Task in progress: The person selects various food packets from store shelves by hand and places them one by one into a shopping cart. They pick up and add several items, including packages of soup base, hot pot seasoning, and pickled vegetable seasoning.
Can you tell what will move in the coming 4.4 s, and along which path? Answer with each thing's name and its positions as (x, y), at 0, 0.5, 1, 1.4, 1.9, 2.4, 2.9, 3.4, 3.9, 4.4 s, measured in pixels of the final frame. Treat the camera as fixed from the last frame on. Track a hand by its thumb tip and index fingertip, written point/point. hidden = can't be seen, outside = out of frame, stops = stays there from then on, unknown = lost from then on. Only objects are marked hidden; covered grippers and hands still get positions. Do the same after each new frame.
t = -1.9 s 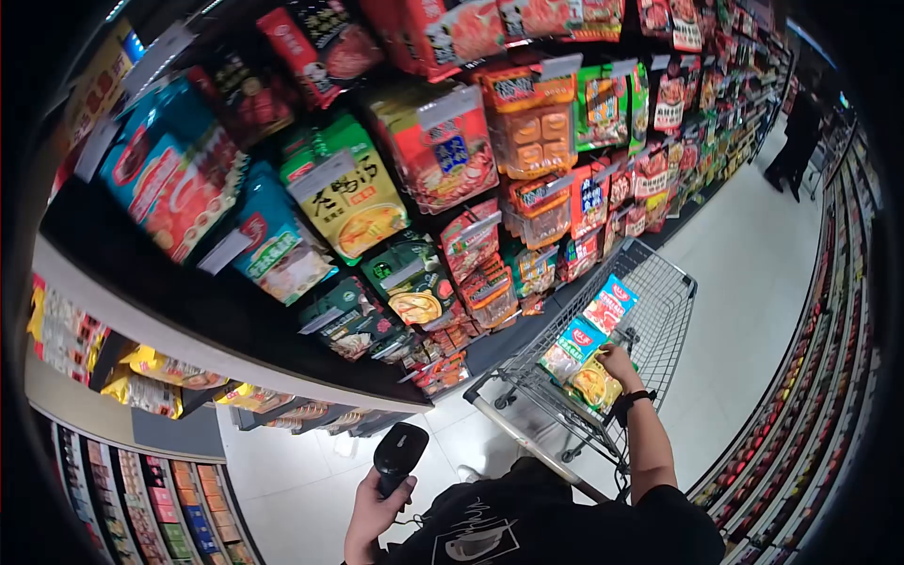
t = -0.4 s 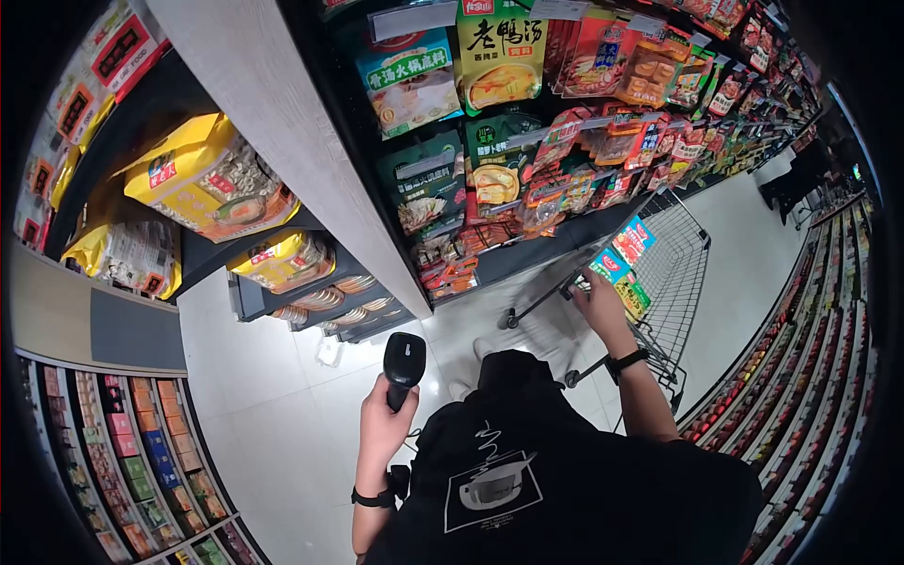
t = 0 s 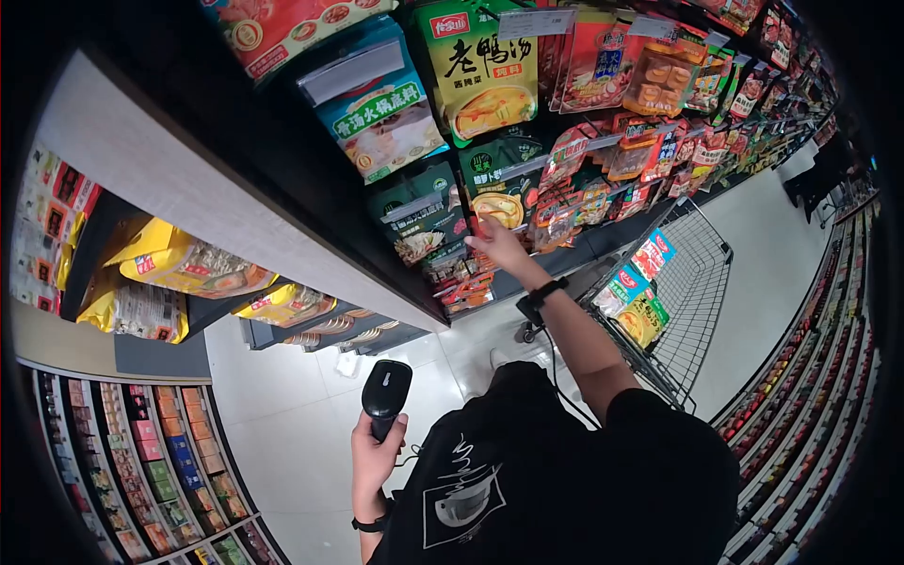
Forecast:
black handheld barcode scanner: (386, 393) (386, 380) (396, 373) (396, 381) (398, 386) (399, 397) (392, 415) (380, 425) (403, 436) (462, 429)
dark green mushroom soup base packet: (422, 219) (417, 215) (422, 212) (422, 213) (420, 216) (421, 223) (423, 225) (446, 273) (548, 322) (713, 323)
left hand: (404, 417)/(397, 414) (408, 399)/(399, 400) (417, 394)/(407, 396) (417, 401)/(407, 401) (418, 408)/(408, 406) (419, 421)/(409, 415) (413, 437)/(402, 432) (400, 446)/(393, 440) (411, 454)/(404, 450) (468, 447)/(458, 442)
right hand: (466, 239)/(480, 217) (435, 232)/(460, 206) (443, 237)/(456, 220) (444, 235)/(464, 216) (443, 238)/(447, 213) (436, 246)/(440, 220) (438, 246)/(443, 234) (467, 285)/(463, 273) (564, 336)/(566, 332) (715, 327)/(715, 331)

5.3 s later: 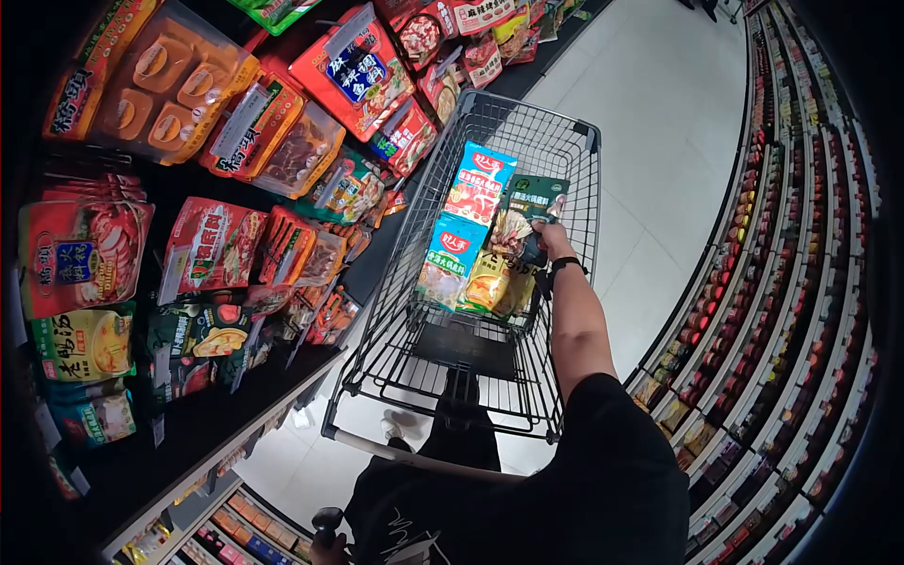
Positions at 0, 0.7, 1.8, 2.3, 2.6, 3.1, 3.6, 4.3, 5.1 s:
black handheld barcode scanner: (326, 523) (317, 521) (289, 531) (280, 522) (277, 518) (285, 537) (299, 545) stops
dark green pickled radish duck soup packet: (202, 343) (202, 343) (202, 343) (202, 343) (202, 343) (202, 343) (195, 334) (196, 332) (221, 366)
left hand: (339, 535)/(332, 534) (333, 536)/(328, 531) (304, 541)/(303, 536) (296, 533)/(294, 532) (293, 531)/(291, 526) (300, 544)/(302, 542) (312, 550)/(315, 550) stops
right hand: (534, 221)/(537, 223) (486, 279)/(491, 270) (274, 421)/(271, 394) (263, 398)/(259, 371) (261, 365)/(262, 341) (213, 324)/(206, 296) (201, 339)/(200, 301) (205, 346)/(208, 333) (231, 381)/(229, 368)

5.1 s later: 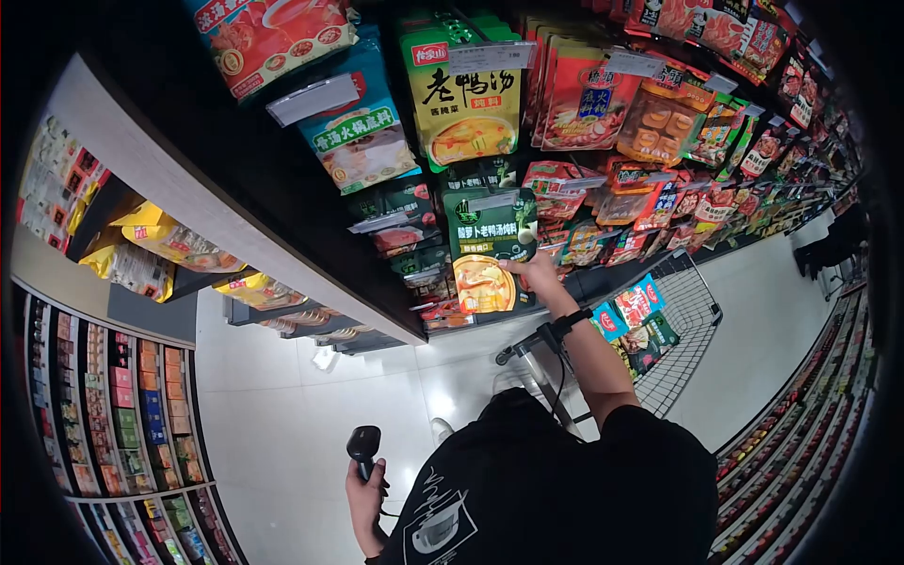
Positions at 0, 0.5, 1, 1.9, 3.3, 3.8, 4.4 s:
black handheld barcode scanner: (363, 445) (355, 451) (362, 448) (476, 398) (496, 404) (433, 465) (421, 497)
wire shopping cart: (640, 332) (640, 332) (640, 332) (640, 332) (640, 332) (635, 380) (627, 380)
dark green pickled radish duck soup packet: (490, 251) (484, 306) (544, 350) (652, 363) (682, 356) stops
left hand: (382, 461)/(375, 461) (371, 467)/(365, 469) (372, 469)/(367, 463) (483, 424)/(469, 420) (504, 429)/(490, 422) (443, 487)/(433, 479) (428, 518)/(420, 509)
right hand: (503, 267)/(503, 258) (495, 321)/(495, 307) (547, 375)/(549, 362) (659, 368)/(656, 379) (624, 395)/(630, 387) (582, 435)/(603, 411) (583, 455)/(596, 455)

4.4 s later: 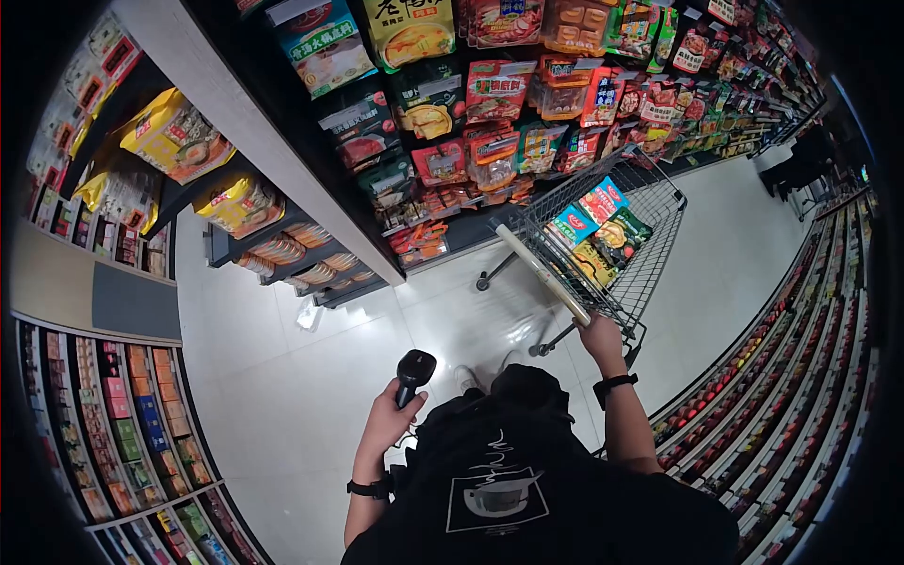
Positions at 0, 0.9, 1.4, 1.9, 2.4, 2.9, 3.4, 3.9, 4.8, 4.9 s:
black handheld barcode scanner: (414, 371) (475, 304) (514, 295) (522, 299) (524, 297) (505, 311) (512, 312) stops
wire shopping cart: (600, 240) (644, 246) (654, 247) (660, 249) (645, 255) (636, 251) stops
left hand: (426, 394)/(416, 391) (486, 327)/(471, 327) (522, 321)/(508, 316) (525, 327)/(514, 322) (530, 325)/(517, 319) (517, 337)/(501, 333) (524, 335)/(506, 336) stops
right hand: (576, 322)/(590, 323) (657, 345)/(657, 341) (622, 298)/(631, 298) (626, 297)/(628, 301) (605, 308)/(611, 312) (595, 304)/(604, 308) (598, 303)/(606, 305) (601, 301)/(606, 303) stops

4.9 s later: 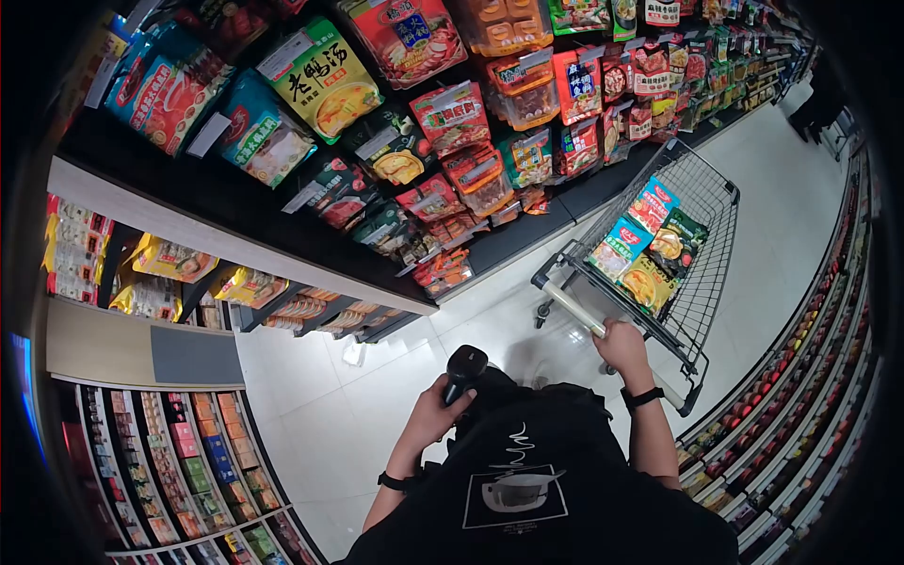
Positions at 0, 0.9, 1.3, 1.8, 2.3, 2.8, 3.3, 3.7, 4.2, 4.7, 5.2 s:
black handheld barcode scanner: (466, 367) (444, 361) (407, 346) (372, 351) (384, 369) (411, 352) (419, 342) (421, 343) (428, 341) stops
wire shopping cart: (653, 254) (665, 248) stops
left hand: (475, 392)/(463, 389) (452, 386)/(445, 380) (414, 370)/(410, 363) (382, 367)/(377, 364) (397, 379)/(393, 379) (421, 359)/(419, 361) (430, 350)/(429, 351) (432, 349)/(430, 350) (439, 348)/(436, 350) stops
right hand: (596, 334)/(607, 334) (619, 335)/(628, 332) (599, 323)/(605, 309) (486, 303)/(488, 301) (498, 248)/(501, 248) (487, 189)/(507, 172) (490, 192)/(503, 182) (488, 202)/(494, 184) (490, 208)/(489, 195) (493, 201)/(500, 185) (492, 199)/(505, 193)

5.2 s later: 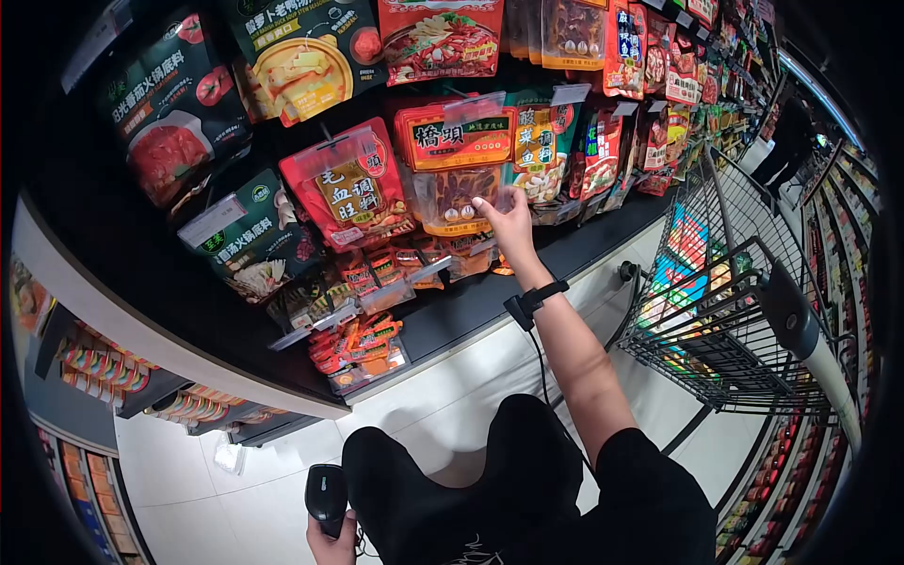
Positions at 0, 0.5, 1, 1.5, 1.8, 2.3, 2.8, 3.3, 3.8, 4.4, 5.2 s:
black handheld barcode scanner: (326, 494) (328, 494) (329, 496) (313, 501) (319, 497) (318, 498) (321, 500) (326, 502) (309, 524) (318, 525) (327, 497)
red seasoning packet with gold label: (349, 186) (349, 186) (349, 186) (349, 186) (349, 186) (349, 186) (350, 200) (365, 204) (340, 172) (325, 161) (325, 161)
left hand: (351, 513)/(341, 507) (353, 512)/(342, 506) (353, 514)/(342, 506) (341, 519)/(338, 515) (344, 516)/(339, 512) (346, 516)/(338, 510) (346, 517)/(337, 510) (348, 522)/(338, 517) (330, 536)/(328, 535) (339, 536)/(336, 537) (352, 514)/(344, 511)
right hand: (476, 201)/(498, 197) (472, 202)/(493, 193) (482, 205)/(502, 196) (471, 200)/(492, 190) (468, 206)/(488, 202) (407, 216)/(422, 184) (368, 227)/(372, 219) (402, 190)/(411, 180) (368, 156)/(371, 150) (360, 196)/(352, 174) (470, 209)/(489, 206)

